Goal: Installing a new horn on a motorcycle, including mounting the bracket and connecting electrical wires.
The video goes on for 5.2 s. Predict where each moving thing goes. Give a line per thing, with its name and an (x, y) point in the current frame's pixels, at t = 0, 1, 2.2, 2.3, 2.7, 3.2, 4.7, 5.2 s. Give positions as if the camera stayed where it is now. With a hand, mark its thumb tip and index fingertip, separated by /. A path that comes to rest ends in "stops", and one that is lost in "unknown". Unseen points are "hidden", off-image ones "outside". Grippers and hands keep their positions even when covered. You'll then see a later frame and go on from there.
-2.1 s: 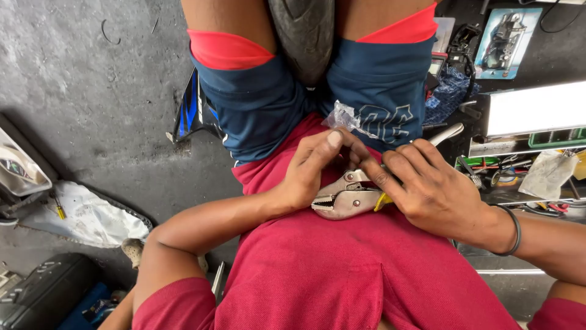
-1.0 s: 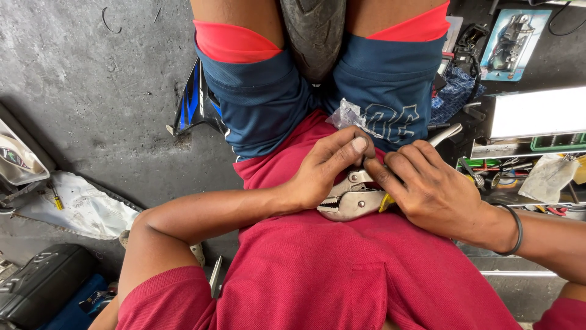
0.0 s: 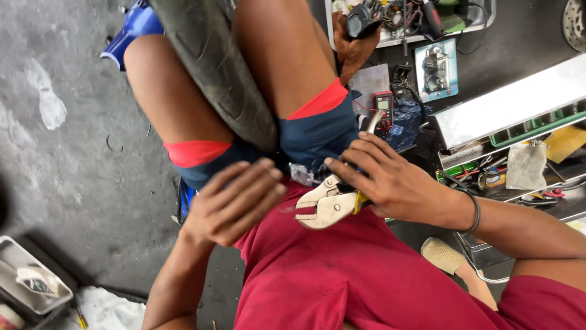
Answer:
locking pliers with yellow handle: (341, 201) hidden (413, 36) stops
small metal bracket: (289, 209) outside outside outside outside outside outside outside
motorcycle front wheel and fork: (212, 64) (212, 64) (212, 64) (212, 64) (212, 64) (212, 64) (292, 36) (273, 63)
left hand: (275, 197)/(283, 183) outside outside outside outside outside outside outside
right hand: (358, 186)/(330, 157) outside outside outside outside outside outside/(309, 7) (265, 41)/(294, 49)

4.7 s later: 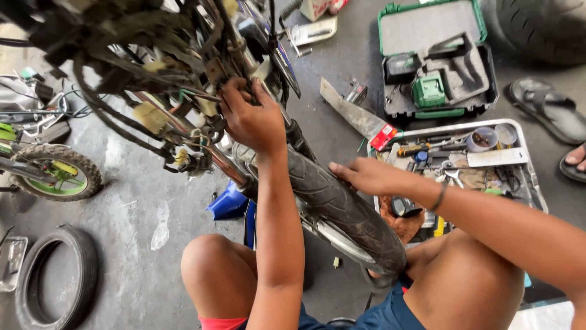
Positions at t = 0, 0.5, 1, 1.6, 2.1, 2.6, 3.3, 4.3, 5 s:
small metal bracket: (262, 72) (270, 85) (263, 109) (260, 113) (252, 116) (259, 111) (259, 111) (259, 100) (247, 106)
motorcycle front wheel and fork: (337, 204) (319, 227) (279, 241) (272, 235) stops
left hand: (254, 78)/(245, 83) (261, 90)/(248, 95) (252, 116)/(233, 117) (247, 116)/(228, 122) (246, 125)/(233, 127) (247, 127)/(242, 116) (252, 124)/(246, 115) (245, 114)/(222, 112) (238, 113)/(213, 119)
right hand: (332, 166)/(349, 190) (312, 221)/(336, 218) (276, 294)/(277, 242) (278, 115)/(264, 104) (272, 117)/(261, 108) (273, 104)/(274, 105) (267, 104)/(271, 97) (376, 121)/(391, 138) (399, 208)/(406, 191)

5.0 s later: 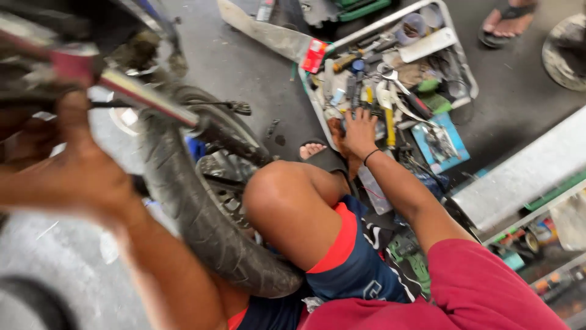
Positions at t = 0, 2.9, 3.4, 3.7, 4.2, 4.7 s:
small metal bracket: (73, 67) (76, 51) (73, 50) (69, 47) hidden hidden
red and black horn: hidden hidden hidden hidden (139, 9) (293, 90)
motorcycle front wheel and fork: (192, 202) hidden hidden hidden (197, 182) (197, 182)
left hand: (65, 81)/(12, 107) (79, 70)/(46, 91) (76, 76)/(51, 81) (72, 73)/(46, 74) (135, 75)/(114, 55) (216, 227)/(225, 219)

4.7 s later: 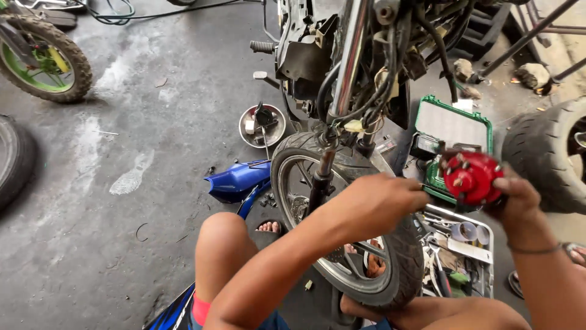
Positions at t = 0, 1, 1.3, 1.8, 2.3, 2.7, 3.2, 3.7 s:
small metal bracket: hidden (338, 202) (333, 200) (362, 206) (374, 240) (358, 242) (339, 244) (398, 230)
red and black horn: (472, 178) (404, 241) (350, 243) (484, 142) (437, 103) (456, 96) (470, 101) (478, 99)
left hand: (401, 206)/(409, 206) (325, 191)/(335, 188) (331, 191)/(337, 184) (346, 203)/(351, 198) (360, 231)/(365, 228) (362, 230)/(370, 231) (336, 235)/(333, 230) (384, 217)/(392, 217)
right hand: (497, 192)/(453, 157) (428, 238)/(388, 216) (369, 238)/(337, 220) (530, 147)/(487, 102) (466, 105)/(445, 80) (490, 104)/(467, 72) (510, 105)/(475, 68) (517, 104)/(482, 65)

